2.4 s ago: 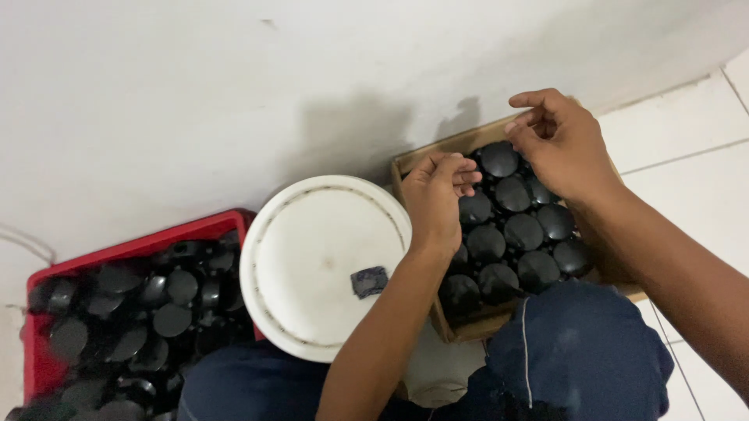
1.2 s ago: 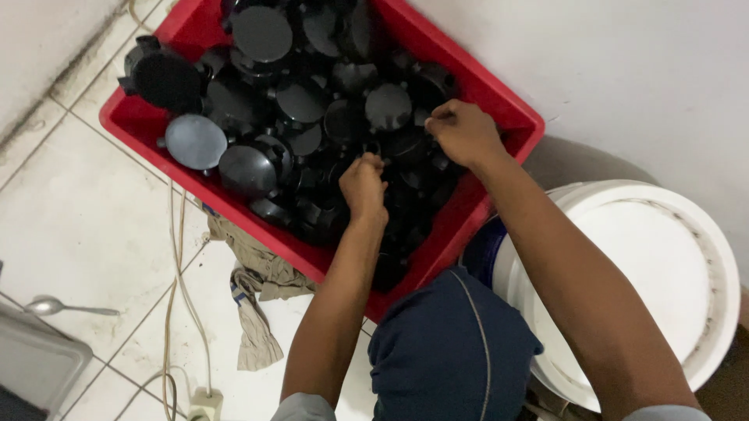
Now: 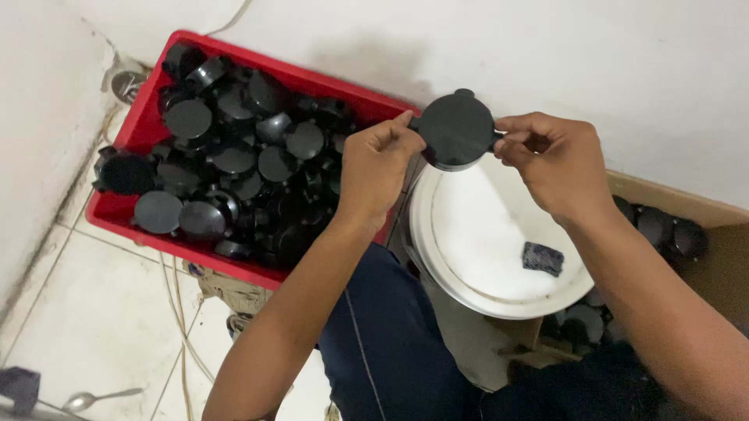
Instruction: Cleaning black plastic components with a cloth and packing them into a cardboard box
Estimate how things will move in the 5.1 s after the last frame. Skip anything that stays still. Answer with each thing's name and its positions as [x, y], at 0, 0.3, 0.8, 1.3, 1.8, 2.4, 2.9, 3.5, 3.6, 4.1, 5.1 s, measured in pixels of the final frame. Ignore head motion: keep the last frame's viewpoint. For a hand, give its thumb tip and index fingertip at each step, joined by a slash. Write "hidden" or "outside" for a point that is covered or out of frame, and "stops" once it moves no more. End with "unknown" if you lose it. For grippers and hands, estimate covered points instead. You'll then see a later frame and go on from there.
round black plastic junction box: [455, 130] [542, 200] [541, 218] [541, 219] [545, 220] [529, 222] [532, 222] [535, 223] [540, 218] [532, 222] [539, 221]
small blue-gray patterned cloth: [542, 258] [542, 258] [542, 258] [545, 260] [577, 217] [557, 205] [541, 195] [538, 197] [537, 197] [534, 199] [555, 218]
left hand: [419, 137]/[428, 140] [521, 210]/[524, 209] [511, 225]/[512, 226] [497, 212]/[501, 219] [522, 234]/[516, 185] [537, 256]/[508, 171] [541, 255]/[506, 170] [537, 256]/[512, 172] stops
right hand: [504, 149]/[498, 124] [577, 219]/[574, 198] [573, 251]/[571, 234] [565, 274]/[555, 261] [590, 229]/[586, 215] [543, 216]/[532, 206] [550, 220]/[536, 211] [551, 217]/[535, 205] [541, 228]/[525, 219] [548, 222]/[532, 211] [572, 236]/[558, 221]

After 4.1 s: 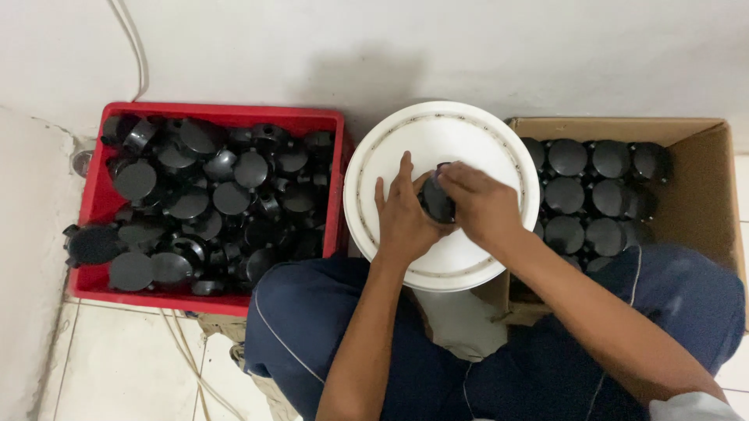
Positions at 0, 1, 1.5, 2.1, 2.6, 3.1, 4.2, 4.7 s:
round black plastic junction box: [442, 194] [449, 192] [450, 193] [456, 193] [460, 188] stops
small blue-gray patterned cloth: [442, 171] [465, 183] [460, 202] [461, 213] [512, 182] [496, 184] hidden hidden
left hand: [453, 225]/[407, 153] [457, 227]/[408, 153] [456, 226]/[409, 152] [458, 227]/[434, 161] [474, 208]/[443, 172] [465, 208]/[459, 168] [466, 206]/[458, 172] [460, 206]/[454, 176]
right hand: [458, 190]/[441, 183] [482, 197]/[466, 187] [478, 213]/[461, 204] [483, 223]/[464, 221] [517, 193]/[519, 169] [509, 189]/[495, 176] [480, 206]/[459, 200] [492, 195]/[467, 185]

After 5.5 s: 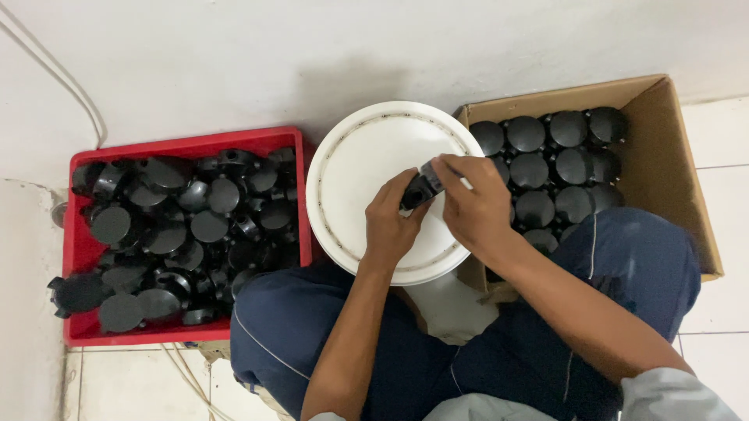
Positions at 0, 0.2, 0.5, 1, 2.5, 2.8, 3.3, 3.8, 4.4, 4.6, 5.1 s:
small blue-gray patterned cloth: [432, 177] [417, 186] [434, 195] [454, 175] [439, 189] [443, 157] [443, 188] [448, 204] [446, 175] [459, 181] [482, 157]
right hand: [450, 176]/[432, 167] [437, 186]/[417, 181] [450, 193]/[431, 190] [466, 176]/[453, 169] [427, 176]/[444, 185] [432, 150]/[450, 159] [447, 192]/[444, 183] [444, 199]/[435, 197] [461, 183]/[447, 172] [458, 183]/[447, 181] [477, 156]/[470, 147]

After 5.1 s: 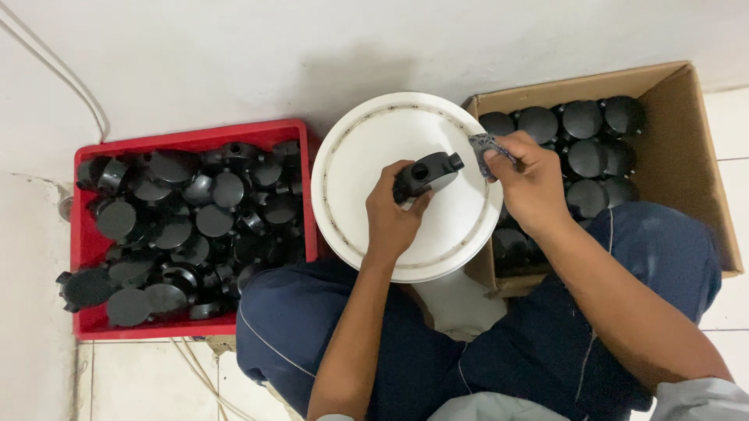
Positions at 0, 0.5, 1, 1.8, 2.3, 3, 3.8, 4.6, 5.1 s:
round black plastic junction box: [426, 174] [433, 184] [427, 175] [432, 180] [432, 181] [428, 179] [423, 171] [614, 158] [666, 178]
small blue-gray patterned cloth: [490, 153] [487, 177] [467, 167] [443, 176] [444, 171] [418, 164] [446, 219] stops
left hand: [428, 192]/[410, 161] [433, 197]/[421, 166] [434, 185]/[398, 160] [444, 209]/[391, 147] [443, 211]/[394, 150] [439, 210]/[389, 150] [443, 197]/[412, 150] [573, 188]/[569, 158] [633, 201]/[626, 186]
right hand: [486, 152]/[478, 142] [480, 171]/[477, 173] [468, 165]/[463, 160] [452, 182]/[440, 176] [450, 182]/[441, 174] [427, 181]/[416, 176] [459, 222]/[451, 203] [644, 187]/[668, 129] [697, 185]/[707, 175]

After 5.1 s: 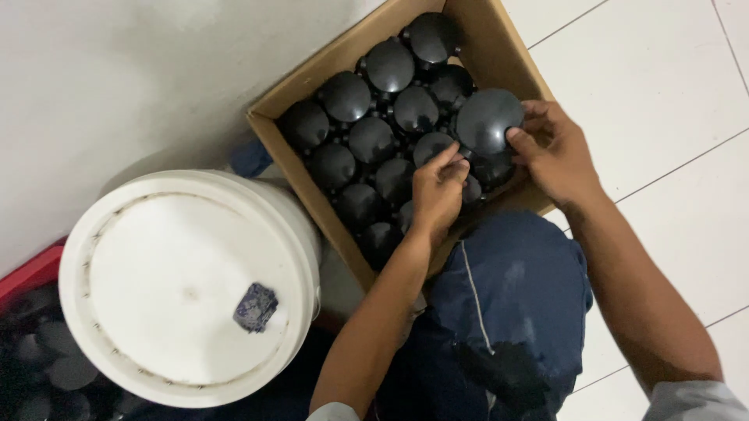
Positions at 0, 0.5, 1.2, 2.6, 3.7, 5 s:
round black plastic junction box: [489, 122] [472, 89] [462, 80] [452, 90] stops
round black plastic junction box: hidden hidden hidden hidden [91, 359] outside
left hand: [466, 162]/[457, 143] [470, 132]/[451, 120] [472, 129]/[463, 109] [218, 245]/[225, 258] [93, 379]/[96, 372] outside
right hand: [512, 130]/[520, 111] [490, 94]/[500, 91] [476, 91]/[488, 82] [366, 172]/[349, 139] [82, 361]/[92, 339] outside

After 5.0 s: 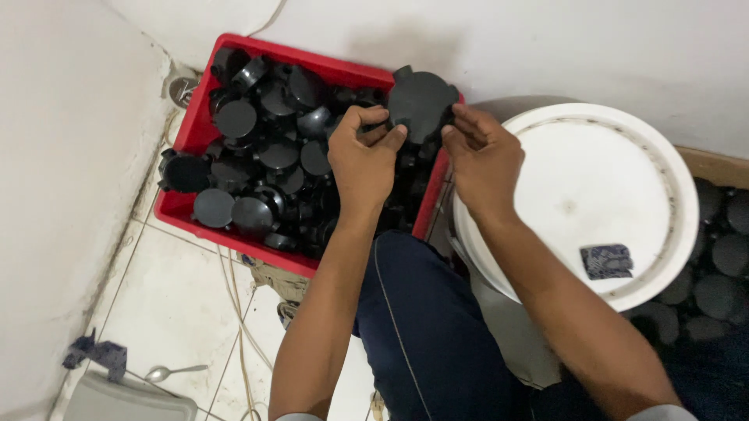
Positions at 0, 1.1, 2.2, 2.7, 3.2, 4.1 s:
small blue-gray patterned cloth: [606, 261] [606, 261] [624, 212] [640, 215] [629, 244] [593, 231]
round black plastic junction box: [420, 105] [613, 193] [639, 194] [631, 209] [627, 211] [620, 211]
left hand: [404, 127]/[391, 116] [598, 209]/[590, 171] [630, 213]/[639, 162] [613, 238]/[649, 195] [605, 240]/[643, 197] [602, 247]/[594, 160]
right hand: [450, 128]/[458, 106] [652, 245]/[649, 226] [651, 238]/[652, 212] [680, 236]/[667, 217] [648, 261]/[640, 253] [630, 246]/[618, 233]

